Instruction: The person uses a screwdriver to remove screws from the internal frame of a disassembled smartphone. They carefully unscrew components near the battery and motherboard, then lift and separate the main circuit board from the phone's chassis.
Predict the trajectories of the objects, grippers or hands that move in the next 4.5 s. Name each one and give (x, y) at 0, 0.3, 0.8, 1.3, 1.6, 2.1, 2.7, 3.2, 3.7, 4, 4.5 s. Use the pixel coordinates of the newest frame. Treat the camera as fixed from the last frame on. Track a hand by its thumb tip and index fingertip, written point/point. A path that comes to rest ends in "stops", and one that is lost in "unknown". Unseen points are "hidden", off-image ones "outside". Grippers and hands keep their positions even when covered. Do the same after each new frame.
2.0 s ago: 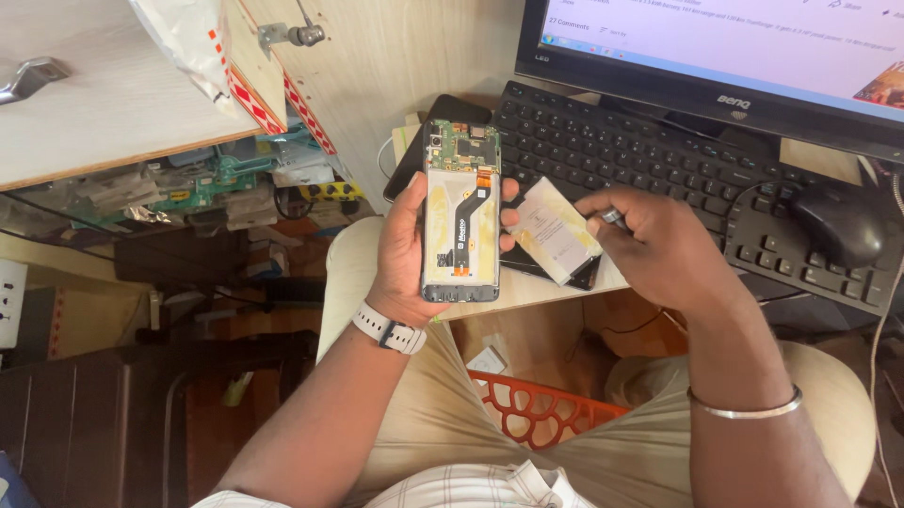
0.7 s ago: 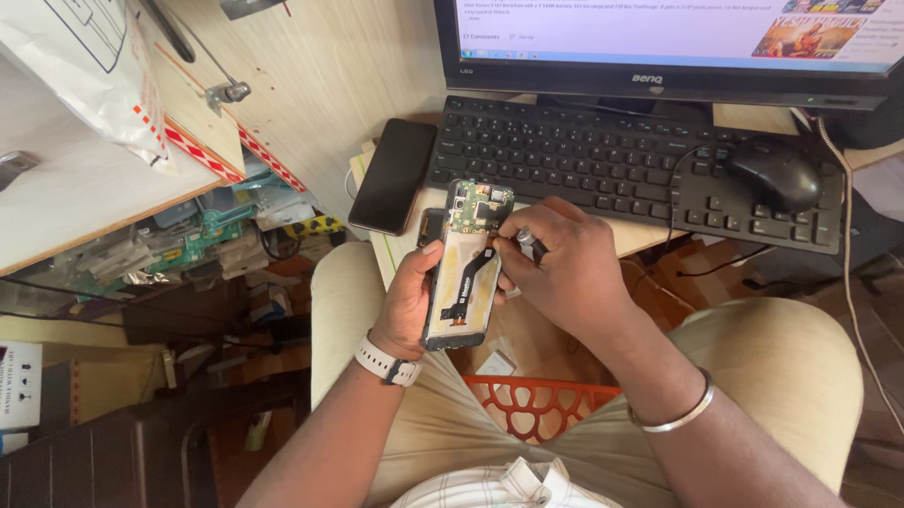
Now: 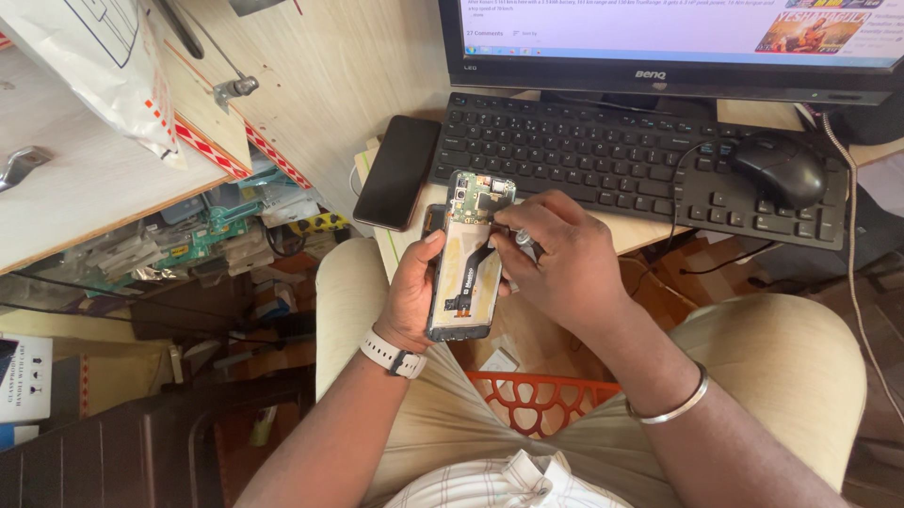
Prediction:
opened smartphone chassis: (469, 257) (469, 256) (466, 257) (466, 258) (466, 260) (465, 261) (464, 259) (420, 279) (408, 280) (407, 279) (397, 285)
silver precision screwdriver: (527, 243) (520, 252) (625, 189) (577, 183) (569, 187) (566, 189) (562, 188) (515, 216) (504, 213) (502, 209) (502, 225)
green phone circuit board: (482, 199) (480, 198) (475, 200) (476, 200) (476, 202) (473, 202) (473, 200) (435, 220) (422, 220) stops
left hand: (433, 232)/(487, 231) (432, 231)/(482, 225) (424, 229)/(495, 214) (426, 230)/(494, 224) (426, 231)/(495, 223) (425, 231)/(492, 221) (426, 232)/(492, 219) (390, 242)/(448, 247) (371, 244)/(440, 241) (369, 246)/(438, 238) (362, 245)/(437, 220)
right hand: (497, 239)/(505, 220) (499, 250)/(503, 241) (683, 124)/(628, 183) (566, 182)/(597, 166) (558, 186)/(587, 170) (554, 187)/(582, 175) (552, 186)/(572, 173) (497, 236)/(510, 206) (507, 226)/(500, 190) (497, 223)/(499, 182) (509, 232)/(500, 213)

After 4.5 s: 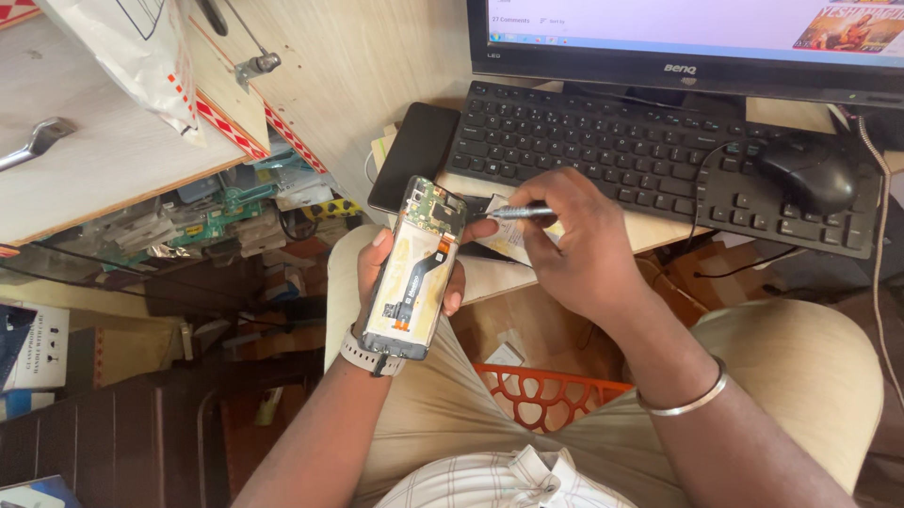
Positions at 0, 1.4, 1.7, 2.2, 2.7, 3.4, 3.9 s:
opened smartphone chassis: (412, 270) (428, 274) (424, 272) (432, 275) (432, 273) (422, 276) (423, 277)
silver precision screwdriver: (521, 213) (509, 198) (468, 188) (499, 186) (507, 184) (514, 195) (501, 193)
green phone circuit board: (435, 210) (454, 215) (442, 211) (449, 213) stops
left hand: (379, 227)/(455, 207) (399, 232)/(474, 233) (398, 230)/(462, 206) (408, 233)/(469, 210) (408, 231)/(471, 216) (387, 234)/(469, 201) (390, 233)/(474, 201)
right hand: (528, 221)/(520, 201) (510, 208)/(512, 185) (482, 183)/(484, 180) (482, 205)/(500, 157) (502, 209)/(503, 165) (520, 206)/(508, 186) (515, 206)/(501, 186)

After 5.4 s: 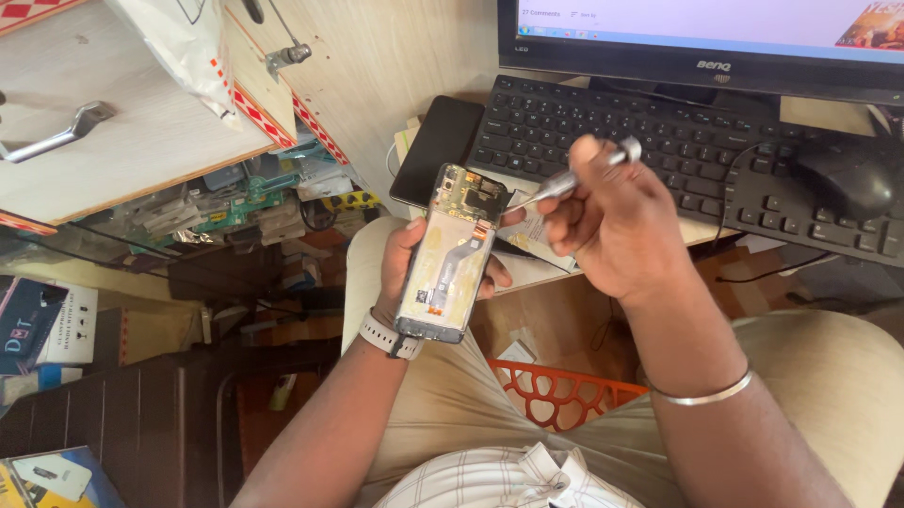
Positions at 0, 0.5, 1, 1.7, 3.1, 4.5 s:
silver precision screwdriver: (573, 176) (592, 175) (583, 176) (589, 172) (582, 177) (562, 199)
right hand: (585, 148)/(574, 183) (565, 176)/(563, 170) (559, 178)/(552, 172) (571, 172)/(556, 172) (555, 180)/(547, 170) (530, 212)/(523, 200)

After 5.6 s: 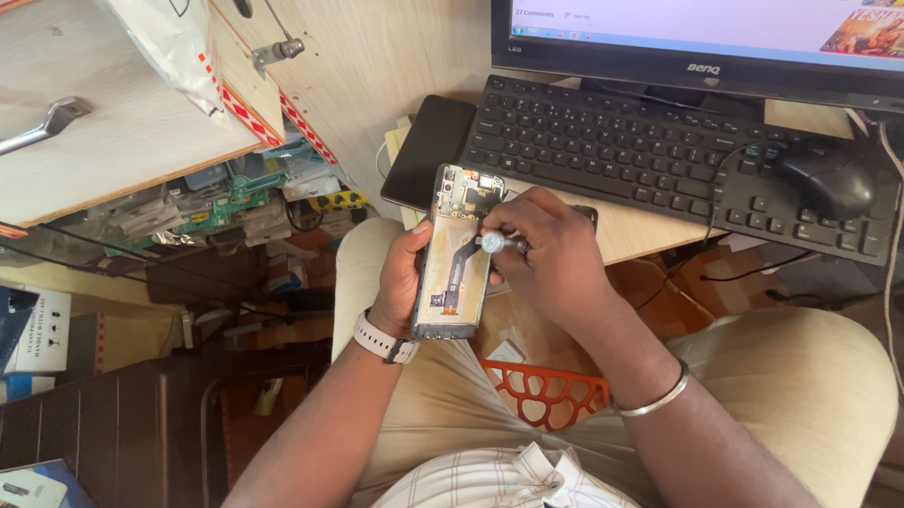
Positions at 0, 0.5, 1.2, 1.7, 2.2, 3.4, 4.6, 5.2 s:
opened smartphone chassis: (458, 254) (453, 248) (470, 259) (478, 266) (469, 259) (451, 247) (494, 226) (464, 242)
silver precision screwdriver: (501, 243) (496, 271) (526, 239) (514, 251) (518, 243) (605, 176) (678, 153) (584, 194)
green phone circuit board: (470, 193) (462, 189) (487, 202) (498, 205) (514, 197) (556, 176) (619, 167) (560, 219)
left hand: (423, 220)/(476, 212) (416, 217)/(462, 207) (447, 228)/(500, 216) (468, 229)/(516, 233) (449, 221)/(496, 213) (418, 205)/(481, 192) (492, 203)/(509, 165) (455, 217)/(461, 176)
right hand: (499, 245)/(491, 228) (498, 285)/(480, 259) (518, 238)/(516, 178) (519, 244)/(520, 184) (518, 240)/(521, 161) (560, 185)/(570, 192) (628, 171)/(631, 167) (566, 216)/(579, 200)

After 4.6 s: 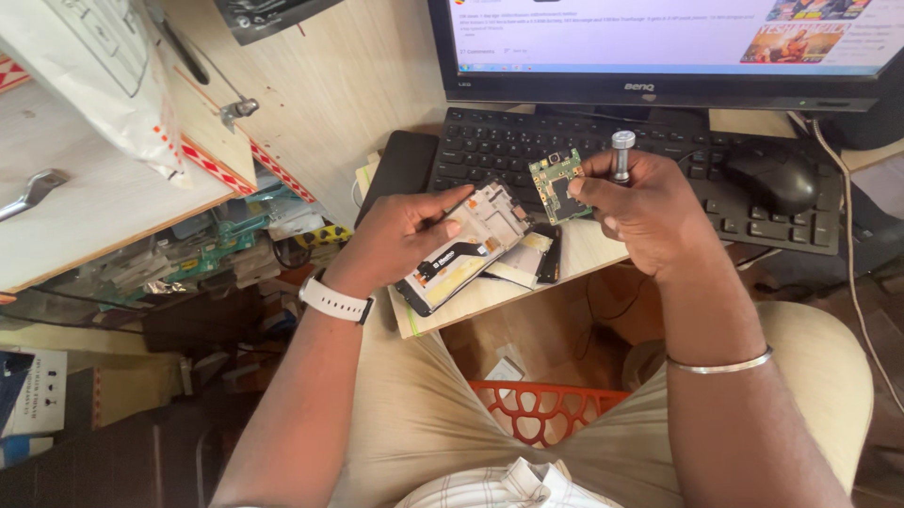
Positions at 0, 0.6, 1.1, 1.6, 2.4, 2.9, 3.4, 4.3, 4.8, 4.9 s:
opened smartphone chassis: (462, 248) (434, 266) (428, 274) (426, 280) (435, 267) (445, 263) (455, 269) (447, 278) (455, 282) (456, 283)
silver precision screwdriver: (621, 167) (544, 210) (616, 171) (568, 189) (577, 189) (590, 193) (590, 189) stops
green phone circuit board: (562, 186) (519, 237) (529, 241) stops
left hand: (457, 228)/(470, 190) (422, 244)/(426, 205) (412, 242)/(421, 191) (410, 250)/(415, 182) (409, 252)/(409, 176) (413, 259)/(419, 197) (422, 258)/(432, 198) (418, 262)/(438, 203) (425, 264)/(446, 208) (426, 266)/(446, 209)
right hand: (578, 187)/(581, 182) (529, 233)/(541, 216) (621, 132)/(590, 188) (524, 206)/(534, 176) (530, 204)/(536, 177) (546, 211)/(542, 189) (565, 200)/(551, 183) (546, 210)/(533, 199) (559, 205)/(540, 196) (560, 206)/(542, 196)

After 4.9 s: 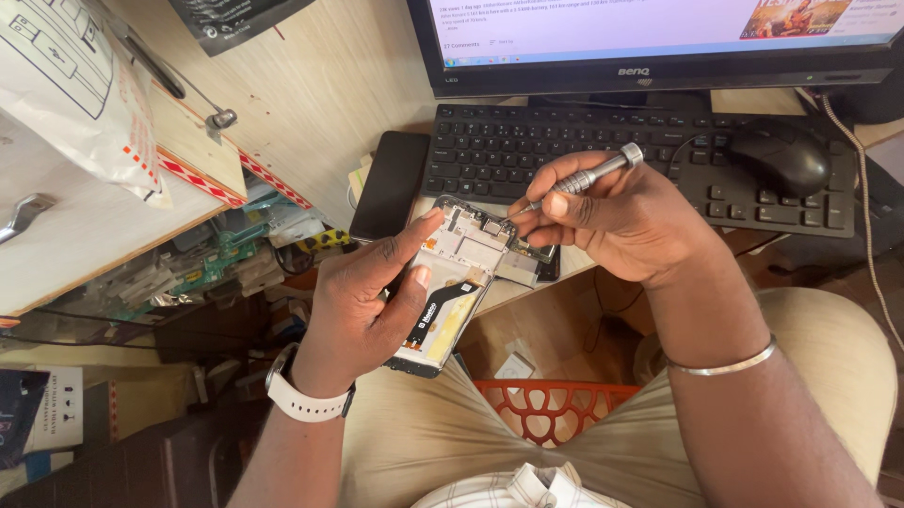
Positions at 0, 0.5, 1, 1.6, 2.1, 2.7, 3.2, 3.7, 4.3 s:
opened smartphone chassis: (451, 286) (455, 288) (461, 281) (465, 294) (455, 316) (445, 315) (452, 312) stops
silver precision screwdriver: (581, 179) (578, 185) (588, 183) (577, 189) (537, 210) (522, 221) (534, 211) (531, 213) (511, 214)
left hand: (420, 270)/(435, 211) (419, 273)/(435, 217) (419, 273)/(431, 219) (424, 289)/(467, 224) (459, 277)/(465, 229) (454, 260)/(445, 218) (457, 265)/(449, 240) (456, 266)/(455, 245) (449, 256)/(446, 237)
right hand: (556, 200)/(536, 190) (558, 203)/(541, 195) (565, 205)/(547, 195) (549, 210)/(532, 203) (506, 235)/(493, 221) (488, 244)/(480, 229) (509, 233)/(495, 226) (507, 234)/(493, 227) (491, 238)/(501, 228)

